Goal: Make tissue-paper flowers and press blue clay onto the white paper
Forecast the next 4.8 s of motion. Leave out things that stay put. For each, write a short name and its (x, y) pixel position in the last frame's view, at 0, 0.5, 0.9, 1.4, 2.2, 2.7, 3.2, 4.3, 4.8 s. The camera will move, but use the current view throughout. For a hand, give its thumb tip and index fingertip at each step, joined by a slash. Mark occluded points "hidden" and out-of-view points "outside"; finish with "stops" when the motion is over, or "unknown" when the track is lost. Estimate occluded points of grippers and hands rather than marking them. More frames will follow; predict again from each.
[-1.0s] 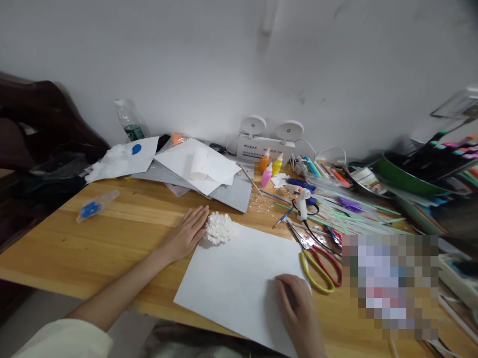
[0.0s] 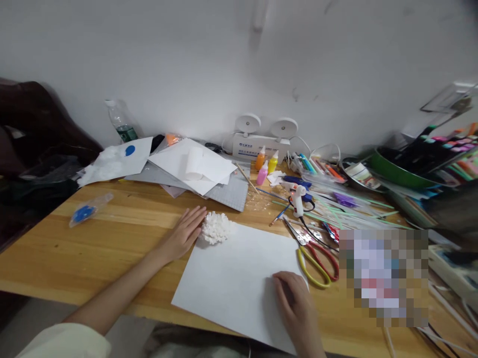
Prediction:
blue paintbrush: (270, 194) (270, 194) (270, 194) (270, 194) (270, 194) (270, 194) (270, 194) hidden (259, 184)
thin wooden stick: (247, 178) (247, 178) (247, 178) (247, 178) (247, 178) (247, 178) (247, 178) (245, 177) (236, 175)
left hand: (201, 229)/(210, 212) (196, 229)/(201, 220) (198, 236)/(201, 233) (201, 239)/(201, 233) (197, 236)/(200, 235) (214, 232)/(220, 217) (224, 231)/(232, 216) (169, 255)/(179, 246) (171, 253)/(181, 247)
right hand: (278, 282)/(274, 279) (277, 282)/(275, 279) (277, 283)/(274, 279) (277, 283)/(275, 279) (277, 283)/(275, 279) (277, 282)/(274, 279) (277, 280)/(274, 277) (262, 195)/(260, 197) (260, 188)/(259, 191)

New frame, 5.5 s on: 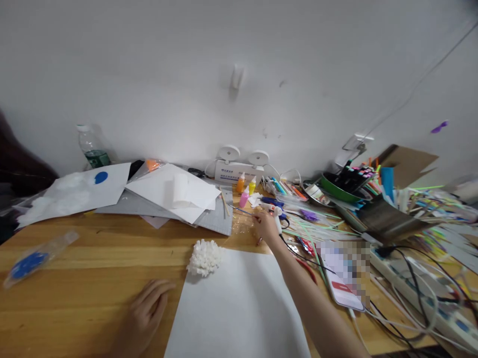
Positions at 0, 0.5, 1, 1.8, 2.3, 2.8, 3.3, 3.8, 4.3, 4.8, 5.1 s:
blue paintbrush: (250, 214) (251, 214) (270, 243) (273, 240) (269, 226) (274, 228) (265, 260) (272, 280) (261, 277) (255, 277) (253, 282)
blue paintbrush: (259, 242) (259, 242) (259, 242) (259, 242) (261, 232) (264, 243) (256, 264) (244, 277) (258, 274) (251, 272) (249, 272)
left hand: (166, 295)/(173, 288) (165, 295)/(172, 290) (169, 292)/(176, 288) (171, 292)/(176, 287) (170, 291)/(175, 288) (169, 291)/(174, 286) (262, 297)/(260, 305) (254, 282)/(260, 293) (266, 290)/(267, 310) (258, 290)/(259, 316) (257, 292)/(258, 320)
right hand: (255, 218)/(252, 218) (250, 213)/(252, 210) (272, 242)/(267, 238) (274, 235)/(270, 235) (268, 229)/(264, 229) (266, 234)/(265, 238) (255, 274)/(256, 275) (272, 277)/(267, 281) (262, 276)/(253, 272) (276, 258)/(274, 242) (273, 244)/(270, 248)

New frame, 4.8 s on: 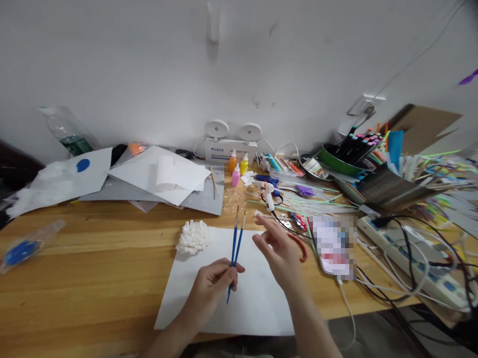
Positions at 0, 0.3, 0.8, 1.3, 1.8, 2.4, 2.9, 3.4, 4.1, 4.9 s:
blue paintbrush: (237, 255) (234, 259) (221, 260) (223, 257) (222, 259) (238, 250) (250, 203) (245, 208) stops
blue paintbrush: (233, 250) (231, 250) (219, 251) (221, 249) (219, 250) (236, 247) (249, 202) (244, 206) stops
left hand: (236, 267)/(236, 291) (234, 270)/(235, 294) (219, 272)/(219, 293) (223, 269)/(227, 279) (223, 267)/(223, 287) (239, 262)/(245, 271) (234, 275)/(240, 279) (238, 288)/(245, 291) (237, 292)/(243, 296) (236, 292)/(246, 290)
right hand: (256, 236)/(256, 220) (254, 222)/(251, 226) (324, 197)/(326, 196) (349, 202)/(352, 200) (318, 168)/(318, 167) (233, 244)/(233, 257) (244, 199)/(246, 195) (265, 199)/(271, 206) (266, 196)/(270, 201) (263, 196)/(266, 197)

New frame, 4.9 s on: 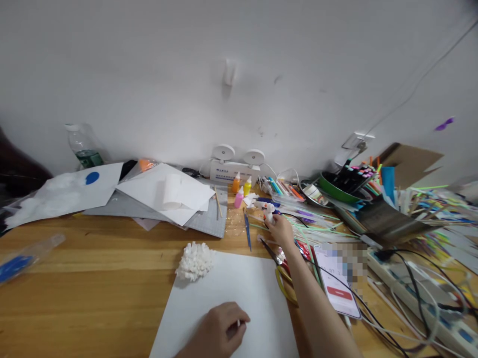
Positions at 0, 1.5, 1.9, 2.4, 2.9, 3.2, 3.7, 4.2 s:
left hand: (240, 329)/(251, 326) (242, 325)/(249, 320) (242, 321)/(250, 321) (242, 321)/(251, 322) (242, 329)/(249, 320) (229, 310)/(237, 312) (196, 212)/(207, 202) (201, 208)/(202, 210)
right hand: (267, 220)/(270, 220) (265, 219)/(267, 219) (266, 221)/(269, 221) (267, 220)/(269, 221) (274, 225)/(278, 227) (268, 255)/(269, 263) (262, 290)/(260, 297) (264, 315)/(258, 298)

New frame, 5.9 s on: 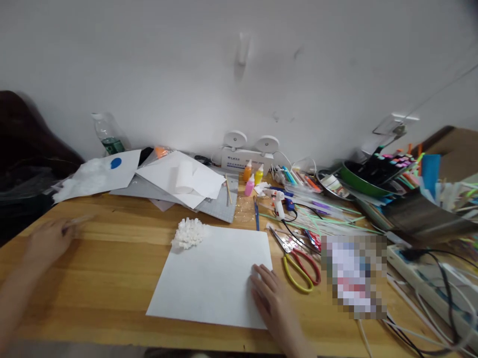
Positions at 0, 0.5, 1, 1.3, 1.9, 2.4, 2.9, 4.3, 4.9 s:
clear plastic bag with blue clay: hidden (192, 316) (222, 312) (241, 282) (246, 272) (249, 272) (249, 270) (250, 256) (242, 252)
right hand: (258, 290)/(249, 276) (234, 302)/(232, 277) (252, 300)/(246, 293) (270, 282)/(269, 279) (277, 287)/(260, 286) (255, 285)/(245, 278) (259, 277)/(255, 282) unknown

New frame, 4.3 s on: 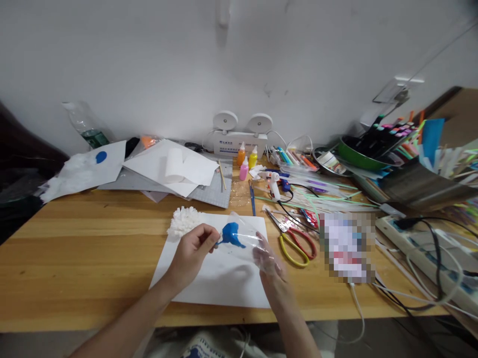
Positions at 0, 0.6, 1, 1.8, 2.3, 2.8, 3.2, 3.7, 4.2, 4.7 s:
clear plastic bag with blue clay: (238, 240) (230, 236) (238, 240) (237, 233) (237, 229) (235, 226) (224, 227) (221, 221) (234, 232) (236, 236)
left hand: (219, 233)/(219, 240) (208, 228)/(209, 234) (226, 235)/(230, 238) (220, 215)/(220, 220) (224, 225)/(226, 229) (223, 220)/(230, 221) (218, 215)/(219, 214) (211, 205)/(209, 203) (224, 220)/(225, 215) (225, 223)/(228, 222)

